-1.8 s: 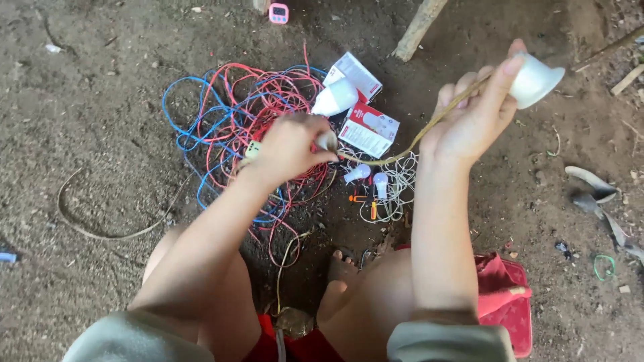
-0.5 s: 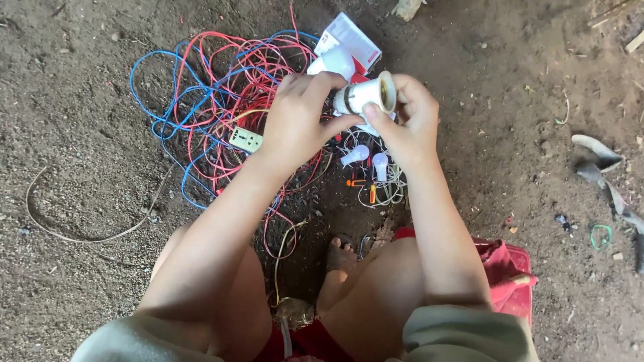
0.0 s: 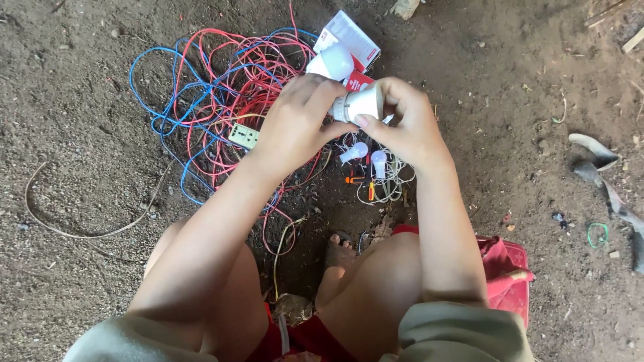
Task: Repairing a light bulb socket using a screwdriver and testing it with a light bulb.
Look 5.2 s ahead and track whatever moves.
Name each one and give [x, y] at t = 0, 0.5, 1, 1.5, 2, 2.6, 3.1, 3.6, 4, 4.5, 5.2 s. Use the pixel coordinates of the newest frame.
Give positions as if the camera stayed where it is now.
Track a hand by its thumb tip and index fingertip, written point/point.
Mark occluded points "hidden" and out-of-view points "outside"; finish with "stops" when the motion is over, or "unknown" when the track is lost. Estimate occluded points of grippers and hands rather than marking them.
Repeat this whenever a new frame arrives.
white light bulb socket with cord: [360, 104] [350, 102] [344, 95] [346, 105] [339, 111] [330, 110] [328, 110] [320, 111] [319, 113] [319, 119] [316, 114]
left hand: [353, 123]/[345, 92] [348, 107]/[341, 87] [337, 116]/[326, 85] [338, 118]/[332, 92] [332, 123]/[336, 78] [321, 121]/[321, 92] [315, 118]/[318, 91] [312, 125]/[313, 92] [305, 125]/[311, 93] [309, 138]/[312, 106] [305, 130]/[309, 95]
right hand: [359, 118]/[365, 99] [351, 109]/[367, 121] [356, 122]/[361, 74] [358, 100]/[360, 112] [341, 137]/[343, 97] [332, 125]/[333, 95] [334, 91]/[333, 119] [337, 130]/[331, 94] [329, 117]/[333, 109] [315, 141]/[327, 94] [316, 121]/[324, 107]

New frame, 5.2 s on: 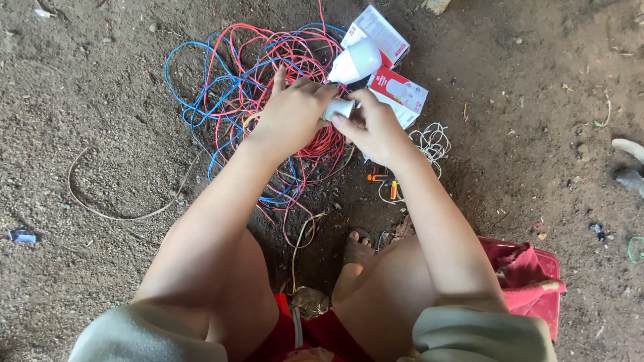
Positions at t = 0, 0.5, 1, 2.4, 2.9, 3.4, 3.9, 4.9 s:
white light bulb socket with cord: [338, 110] [339, 115] [352, 101] [371, 106] [368, 138] [356, 125] [354, 112] [351, 130]
left hand: [326, 126]/[332, 90] [339, 133]/[339, 102] [340, 121]/[338, 83] [362, 128]/[354, 106] [372, 155]/[358, 148] [358, 134]/[353, 116] [355, 110]/[340, 114] [334, 135]/[341, 121]
right hand: [337, 117]/[346, 103] [332, 128]/[342, 93] [343, 93]/[354, 86] [351, 93]/[375, 92] [346, 144]/[367, 124] [338, 119]/[359, 111] [338, 98]/[356, 99] [328, 134]/[343, 115]

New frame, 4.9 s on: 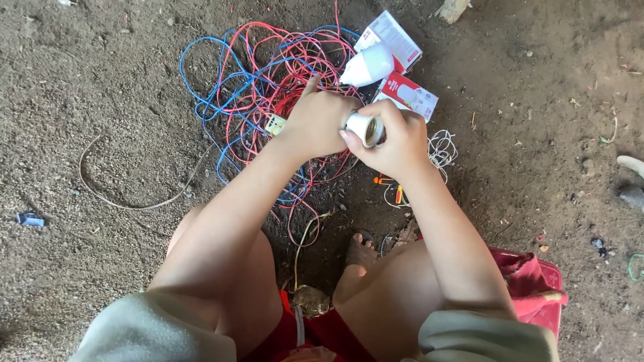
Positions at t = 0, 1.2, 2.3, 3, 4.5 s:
white light bulb socket with cord: [364, 129] [373, 129] [352, 156] stops
cream power strip: [276, 125] [276, 125] [277, 107] [273, 103] [321, 135]
left hand: [348, 133]/[356, 119] [283, 135]/[280, 92] [271, 109]/[266, 79] [273, 122]/[267, 94] [342, 154]/[328, 151]
right hand: [345, 132]/[360, 113] [373, 140]/[378, 119] [292, 130]/[294, 129] [289, 130]/[288, 112] [397, 29]/[412, 17]

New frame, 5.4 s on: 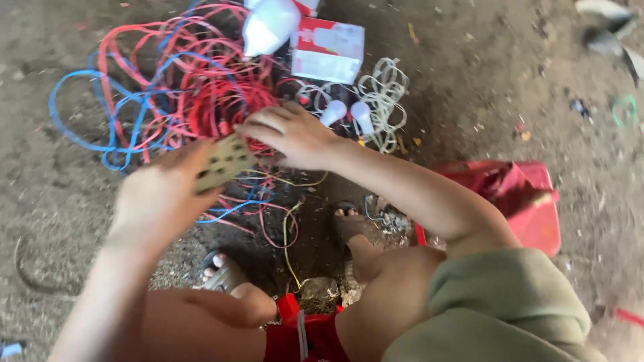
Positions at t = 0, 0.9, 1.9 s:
cream power strip: [223, 163] [157, 180] [176, 179]
left hand: [212, 193]/[209, 141] [165, 208]/[166, 173] [178, 202]/[163, 159]
right hand: [267, 158]/[243, 125] [386, 175]/[387, 176] [371, 175]/[380, 176]

